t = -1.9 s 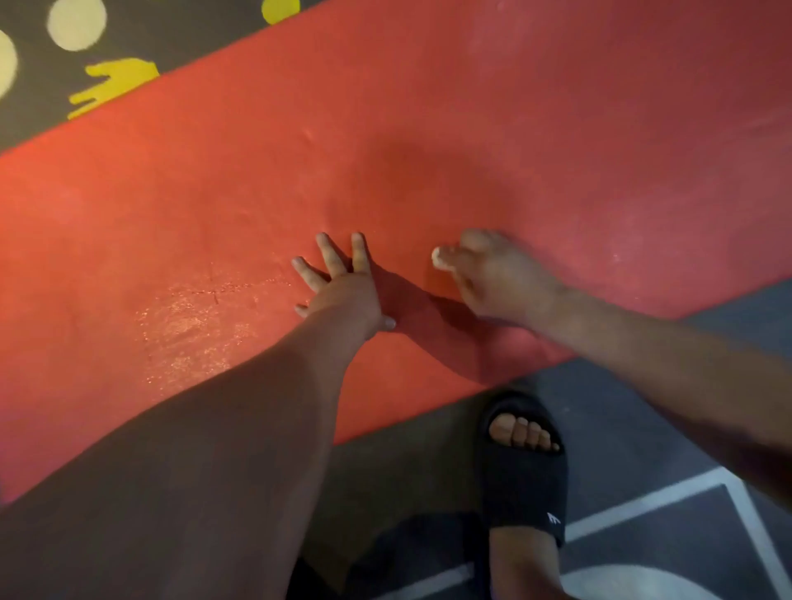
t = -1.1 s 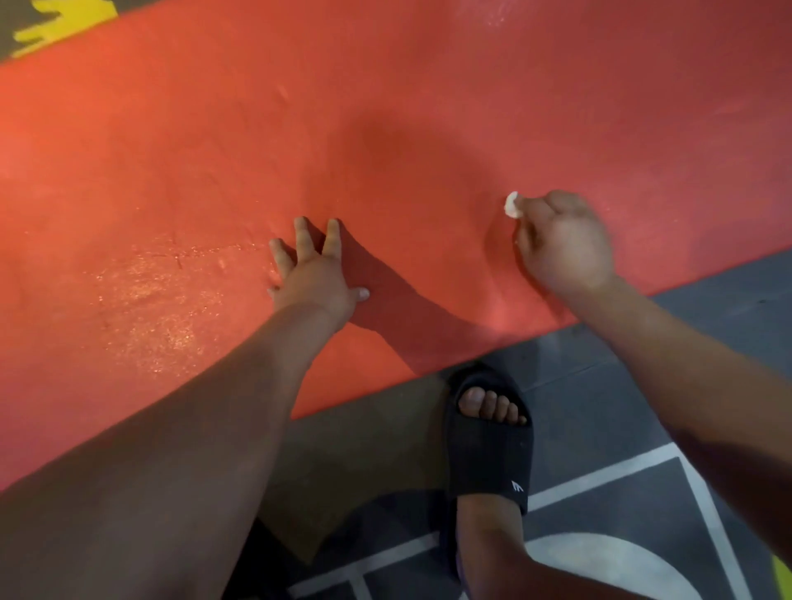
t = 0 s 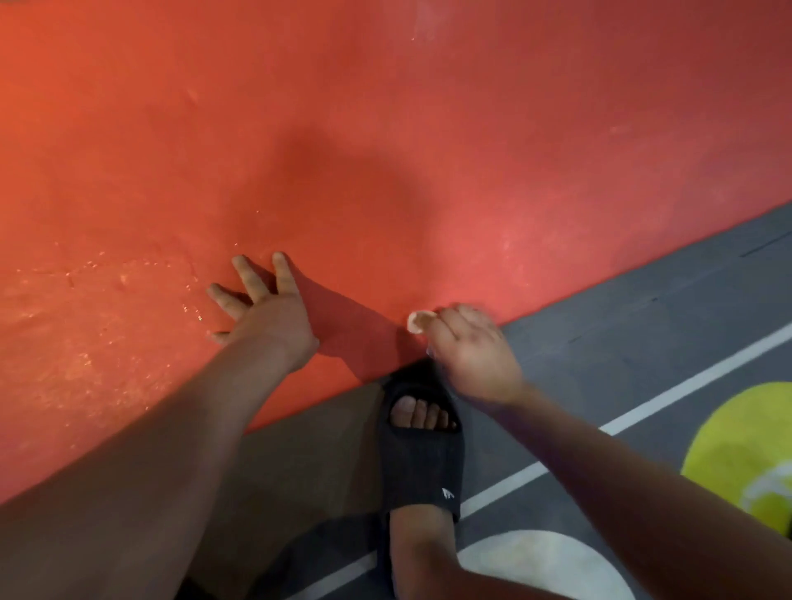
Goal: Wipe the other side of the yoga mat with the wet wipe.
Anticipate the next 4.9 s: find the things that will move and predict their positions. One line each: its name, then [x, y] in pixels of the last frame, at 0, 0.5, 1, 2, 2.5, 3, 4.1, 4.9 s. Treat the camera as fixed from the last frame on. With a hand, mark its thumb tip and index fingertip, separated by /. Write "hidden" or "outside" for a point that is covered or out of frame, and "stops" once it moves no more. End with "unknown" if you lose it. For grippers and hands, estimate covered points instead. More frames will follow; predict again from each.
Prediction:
white wet wipe: [418, 322] [517, 206] [504, 181] [603, 223] [502, 285] [478, 243] [382, 276] [289, 307]
left hand: [314, 338]/[276, 255] [395, 315]/[382, 231] [396, 316]/[384, 230] [396, 313]/[382, 227] [335, 345]/[302, 275] [330, 344]/[304, 275] [248, 373]/[166, 296] [249, 370]/[167, 288]
right hand: [439, 338]/[427, 318] [528, 236]/[525, 213] [526, 201]/[520, 190] [607, 249]/[608, 245] [523, 307]/[515, 294] [496, 263]/[493, 253] [403, 291]/[393, 279] [308, 305]/[298, 307]

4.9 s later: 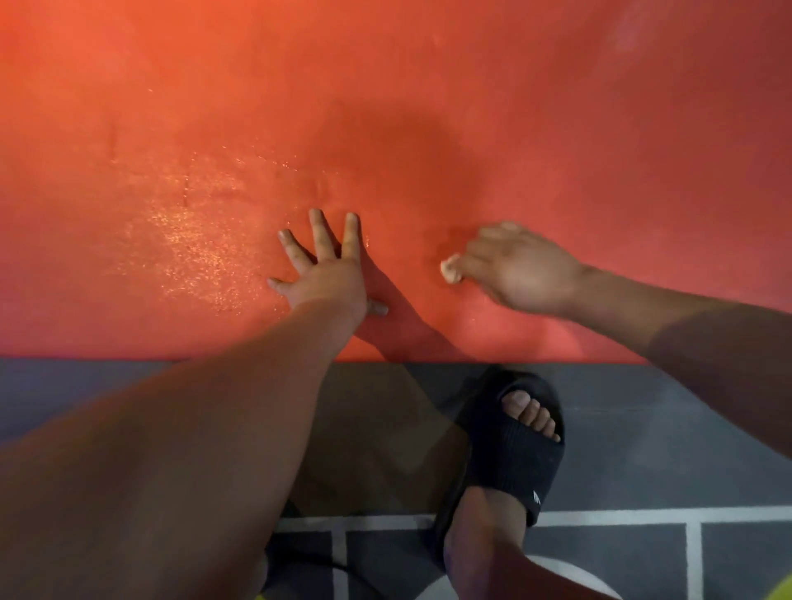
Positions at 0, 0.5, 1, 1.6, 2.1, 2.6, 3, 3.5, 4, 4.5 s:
white wet wipe: [450, 268] [420, 293] [423, 350] [438, 332] [471, 254] [544, 155] [454, 339] [447, 297] [430, 232] [419, 179]
left hand: [387, 311]/[350, 212] [383, 314]/[349, 216] [383, 315]/[349, 216] [382, 316]/[351, 215] [383, 316]/[352, 215] [385, 316]/[352, 215] [380, 316]/[350, 213] [371, 248]/[356, 210] [381, 221]/[379, 107] [379, 221]/[383, 104]
right hand: [470, 274]/[458, 272] [447, 297]/[429, 293] [454, 360]/[430, 349] [462, 344]/[446, 330] [480, 280]/[473, 263] [554, 183]/[543, 168] [478, 361]/[456, 336] [469, 263]/[464, 263] [462, 197]/[450, 194] [429, 186]/[418, 184]

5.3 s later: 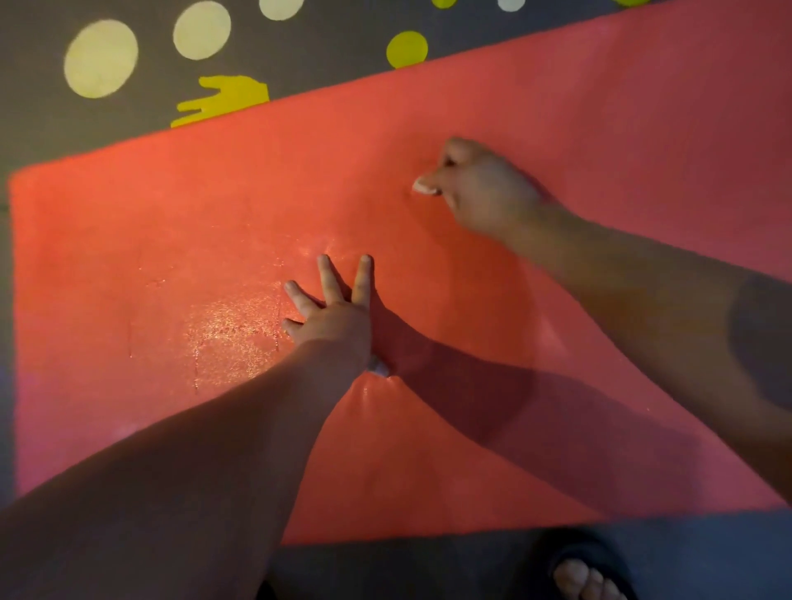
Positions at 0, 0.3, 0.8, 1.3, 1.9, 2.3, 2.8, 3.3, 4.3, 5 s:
white wet wipe: [423, 187] [398, 300] [363, 142] [367, 121] [408, 62] [384, 99] [410, 249] [472, 271] [377, 209] [334, 291]
left hand: [387, 376]/[367, 256] [390, 375]/[358, 255] [390, 368]/[349, 247] [389, 372]/[348, 249] [391, 371]/[350, 246] [391, 370]/[351, 244] [389, 372]/[352, 246] [385, 372]/[359, 247] [281, 244]/[270, 212] [277, 242]/[265, 205]
right hand: [434, 189]/[424, 189] [406, 298]/[404, 300] [381, 144]/[367, 147] [373, 124]/[372, 129] [421, 60]/[425, 64] [398, 103]/[385, 103] [434, 250]/[415, 250] [491, 281]/[484, 275] [397, 223]/[384, 214] [359, 303]/[331, 289]

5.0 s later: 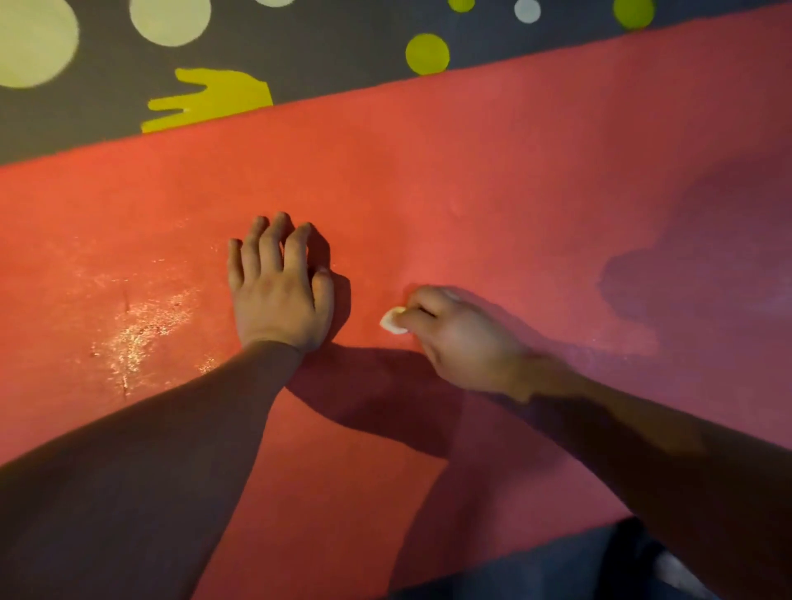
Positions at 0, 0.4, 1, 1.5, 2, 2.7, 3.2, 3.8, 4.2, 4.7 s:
white wet wipe: [392, 322] [412, 249] [381, 157] [396, 137] [380, 89] [320, 152] [422, 245] [432, 316] [410, 465] [420, 414]
left hand: [317, 271]/[297, 228] [317, 271]/[298, 229] [308, 267]/[294, 225] [308, 266]/[294, 228] [309, 266]/[295, 228] [305, 265]/[282, 222] [307, 267]/[288, 229] [308, 290]/[296, 250] [347, 362]/[329, 311] [342, 373]/[325, 316]
right hand: [421, 333]/[390, 320] [442, 255]/[414, 245] [407, 167]/[386, 158] [417, 146]/[400, 135] [398, 101]/[387, 94] [347, 162]/[328, 159] [446, 249]/[423, 245] [453, 326]/[434, 313] [435, 465]/[413, 454] [453, 430]/[430, 411]

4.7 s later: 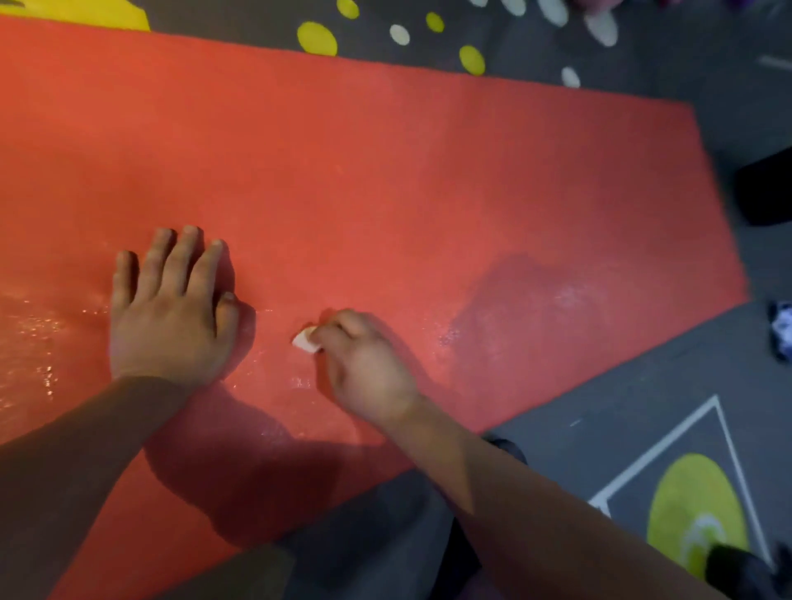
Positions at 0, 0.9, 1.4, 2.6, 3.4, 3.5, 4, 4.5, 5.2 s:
white wet wipe: [306, 340] [336, 342] [341, 340] [291, 416] [366, 417] [285, 455] [260, 510] [240, 497] [219, 404]
left hand: [224, 295]/[206, 238] [226, 292]/[209, 237] [223, 292]/[208, 236] [224, 294]/[209, 240] [210, 368]/[205, 312] [208, 368]/[203, 312] [208, 371]/[203, 315] [200, 379]/[200, 323] [129, 392]/[130, 334]
right hand: [337, 354]/[316, 337] [358, 361]/[341, 340] [359, 357]/[345, 338] [306, 435]/[291, 413] [375, 441]/[368, 423] [296, 483]/[284, 459] [273, 532]/[257, 509] [251, 526]/[237, 491] [243, 413]/[233, 400]

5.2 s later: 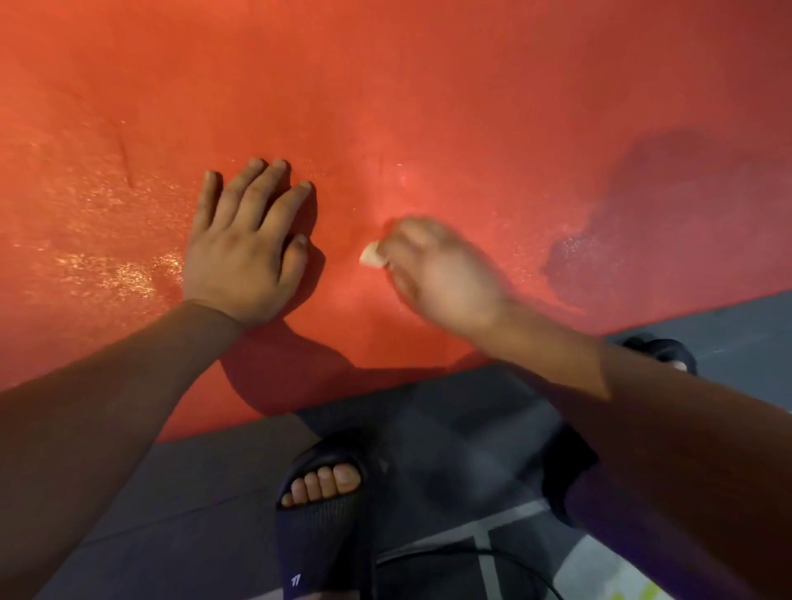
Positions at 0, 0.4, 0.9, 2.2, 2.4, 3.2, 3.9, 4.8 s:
white wet wipe: [372, 255] [370, 240] [383, 204] [348, 219] [377, 46] [336, 148] [357, 122] outside
left hand: [298, 234]/[295, 178] [290, 232]/[290, 179] [289, 233]/[291, 180] [261, 161]/[256, 144] [273, 86]/[270, 65] [269, 62]/[253, 16] stops
right hand: [395, 265]/[384, 254] [391, 238]/[371, 224] [406, 197]/[383, 196] [374, 215]/[355, 210] [398, 42]/[385, 46] [364, 142]/[339, 139] [384, 114]/[355, 115] outside

